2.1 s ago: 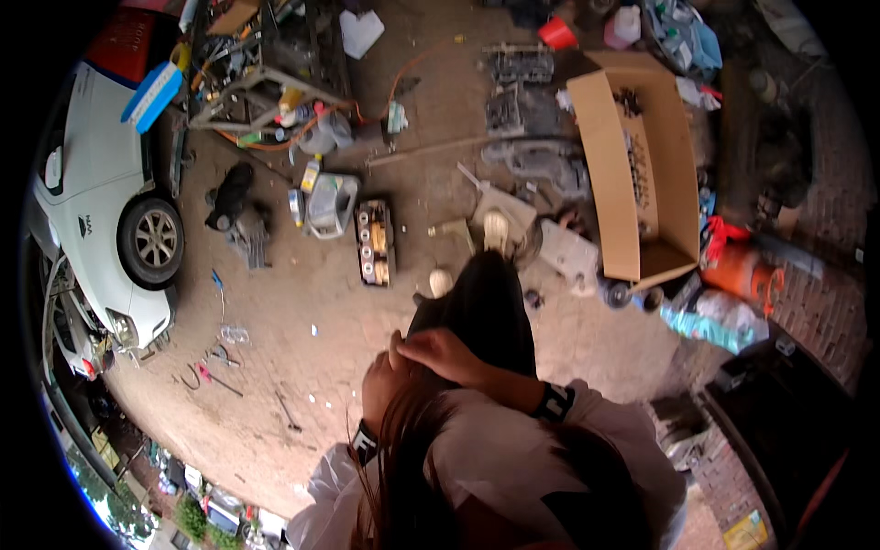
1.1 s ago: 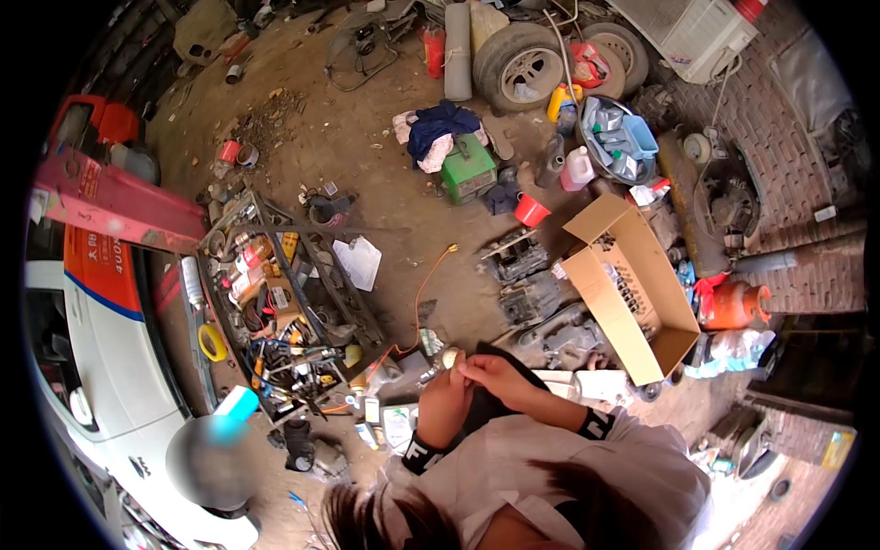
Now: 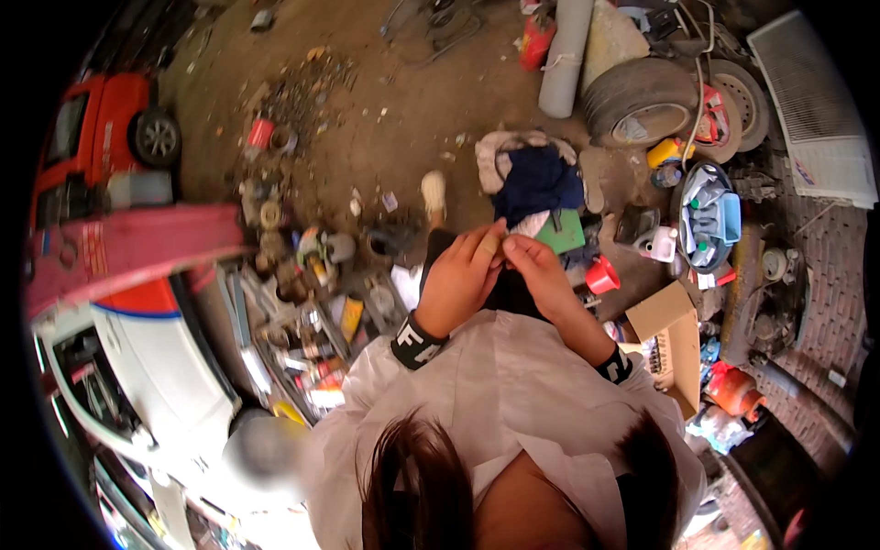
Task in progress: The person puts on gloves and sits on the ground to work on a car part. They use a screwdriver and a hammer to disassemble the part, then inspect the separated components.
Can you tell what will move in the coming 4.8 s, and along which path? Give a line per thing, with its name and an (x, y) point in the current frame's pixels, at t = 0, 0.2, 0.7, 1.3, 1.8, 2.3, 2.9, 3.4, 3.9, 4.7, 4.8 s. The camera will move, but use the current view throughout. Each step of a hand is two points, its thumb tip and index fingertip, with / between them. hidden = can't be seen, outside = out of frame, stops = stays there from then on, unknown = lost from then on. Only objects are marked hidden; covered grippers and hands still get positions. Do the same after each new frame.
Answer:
left hand: (494, 265)/(502, 223) (455, 166)/(467, 129) (483, 21)/(501, 8) outside outside outside outside outside outside outside outside
right hand: (506, 245)/(495, 252) (469, 145)/(459, 152) (507, 5)/(495, 11) outside outside (667, 3)/outside (682, 29)/(682, 25) (695, 20)/(689, 19) outside outside outside

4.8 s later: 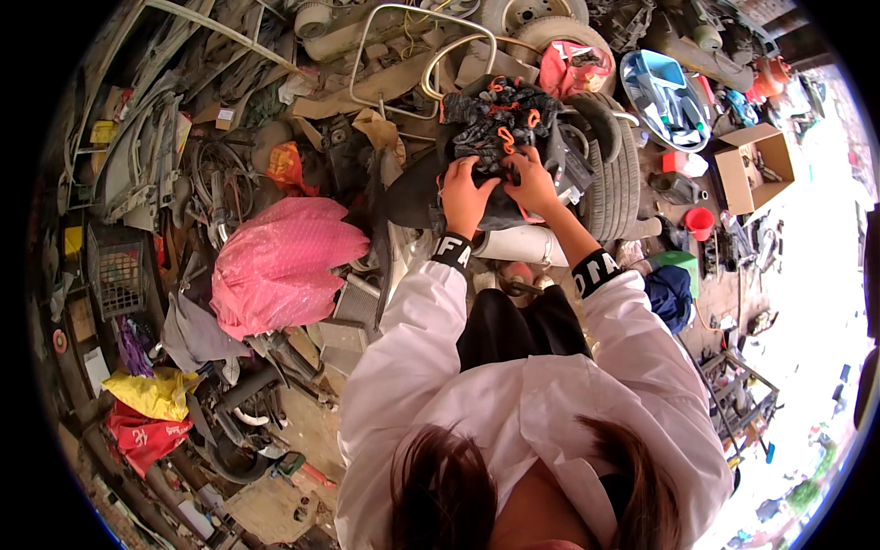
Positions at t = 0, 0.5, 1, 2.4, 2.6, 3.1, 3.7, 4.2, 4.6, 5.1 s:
bundle of black and orange work gloves: (498, 121) (503, 133) (502, 133) (502, 132) (509, 131) (515, 137) stops
grey and black work glove: hidden hidden hidden hidden hidden (441, 211) (326, 280) (664, 373) (731, 397) (762, 358)
grey and black work glove: hidden hidden hidden hidden hidden hidden hidden (692, 387) (726, 430) (742, 524)
left hand: (491, 177)/(478, 160) (399, 171)/(396, 164) (380, 222)/(376, 225) (420, 246)/(417, 240) (472, 197)/(468, 187) (415, 231)/(409, 224) (352, 306)/(330, 278) (680, 359)/(685, 354) (730, 400)/(730, 401) (765, 352)/(771, 345)
right hand: (507, 185)/(507, 165) (513, 192)/(525, 151) (517, 202)/(525, 153) (503, 205)/(534, 154) (500, 206)/(532, 153) (493, 222)/(497, 168) (501, 230)/(506, 207) (697, 406)/(695, 406) (720, 461)/(720, 461) (746, 516)/(742, 515)

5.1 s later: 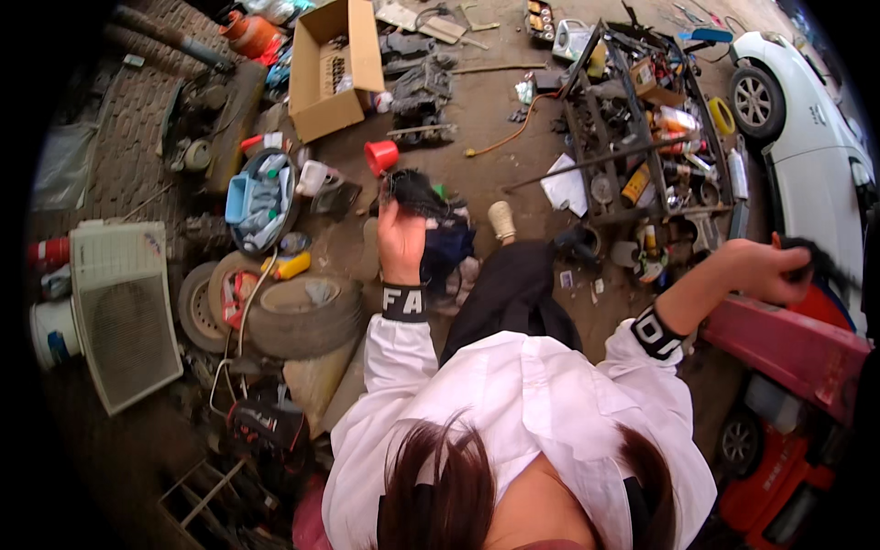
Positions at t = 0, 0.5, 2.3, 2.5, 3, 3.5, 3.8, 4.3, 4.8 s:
grey and black work glove: (414, 194) (433, 40) outside outside outside outside hidden hidden hidden
grey and black work glove: (817, 261) (509, 27) outside outside outside outside hidden hidden hidden
left hand: (395, 199)/(390, 179) (413, 34)/(415, 24) outside outside unknown
right hand: (801, 243)/(796, 243) (540, 34)/(536, 34) outside outside outside unknown

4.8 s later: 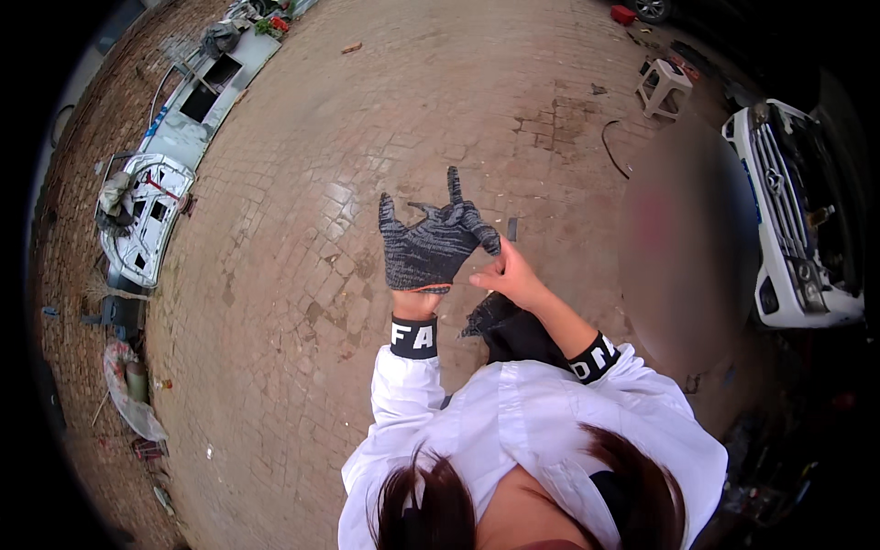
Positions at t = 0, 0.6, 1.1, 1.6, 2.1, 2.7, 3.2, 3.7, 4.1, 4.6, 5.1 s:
grey and black work glove: (429, 245) (436, 55) outside outside outside outside outside outside hidden hidden hidden
grey and black work glove: (485, 316) (466, 74) (472, 9) outside outside hidden hidden outside outside outside outside
left hand: (401, 233)/(439, 215) (416, 48)/(435, 47) outside outside outside outside outside outside outside outside outside
right hand: (464, 270)/(467, 226) (473, 39)/(462, 51) (467, 6)/(477, 5) outside outside outside outside outside outside outside outside

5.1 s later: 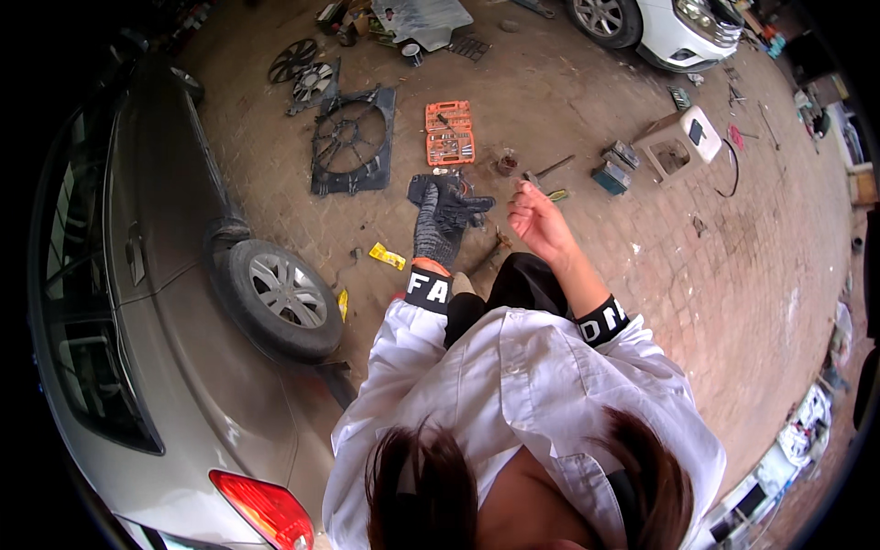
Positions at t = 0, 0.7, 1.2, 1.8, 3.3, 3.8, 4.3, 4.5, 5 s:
grey and black work glove: (445, 194) (465, 156) (474, 155) (457, 139) (463, 160) (724, 63) (534, 156) (533, 135) (517, 144)
left hand: (432, 189)/(451, 181) (444, 153)/(473, 148) (453, 162)/(461, 153) (453, 163)/(452, 152) (462, 174)/(469, 159) (380, 161)/(420, 150) (425, 93)/(434, 84) (496, 144)/(502, 128) (504, 155)/(507, 149)
right hand: (531, 188)/(527, 189) (483, 182)/(487, 164) (514, 166)/(509, 169) (567, 161)/(572, 150) (487, 185)/(479, 165) (703, 70)/(711, 78) (541, 144)/(543, 143) (535, 143)/(539, 139) (515, 160)/(523, 157)

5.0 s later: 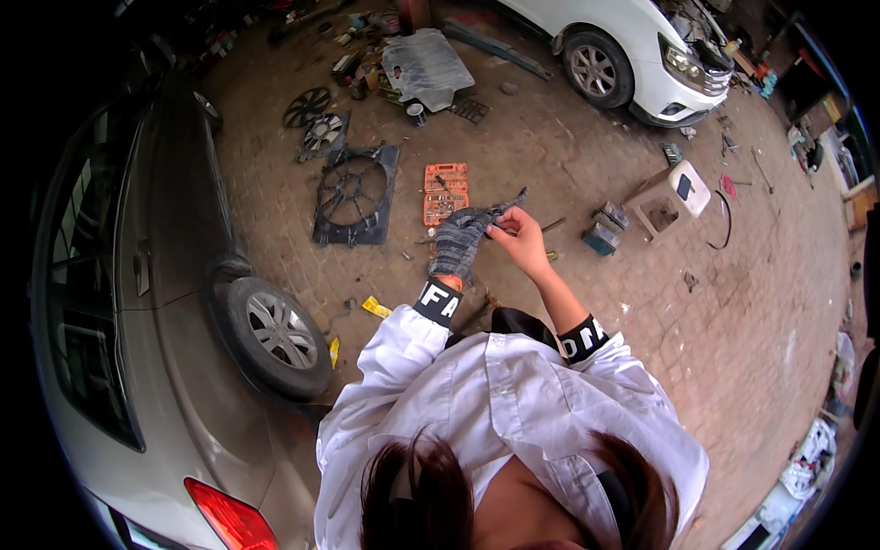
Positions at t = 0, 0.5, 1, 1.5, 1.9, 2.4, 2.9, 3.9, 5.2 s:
grey and black work glove: (495, 212) (500, 203) (518, 203) (514, 199) (503, 213) (504, 258) (516, 233) (488, 283) hidden
left hand: (481, 222)/(485, 217) (493, 230)/(496, 222) (512, 252)/(518, 240) (506, 243)/(506, 232) (521, 258)/(516, 253) (517, 291)/(518, 280) (505, 256)/(510, 250) (475, 273)/(474, 266) (416, 306)/(414, 309)
right hand: (492, 227)/(500, 224) (509, 219)/(510, 224) (543, 200)/(518, 184) (533, 175)/(494, 168) (526, 186)/(495, 177) (487, 260)/(482, 243) (540, 207)/(507, 194) (499, 281)/(482, 293) (459, 355)/(458, 357)

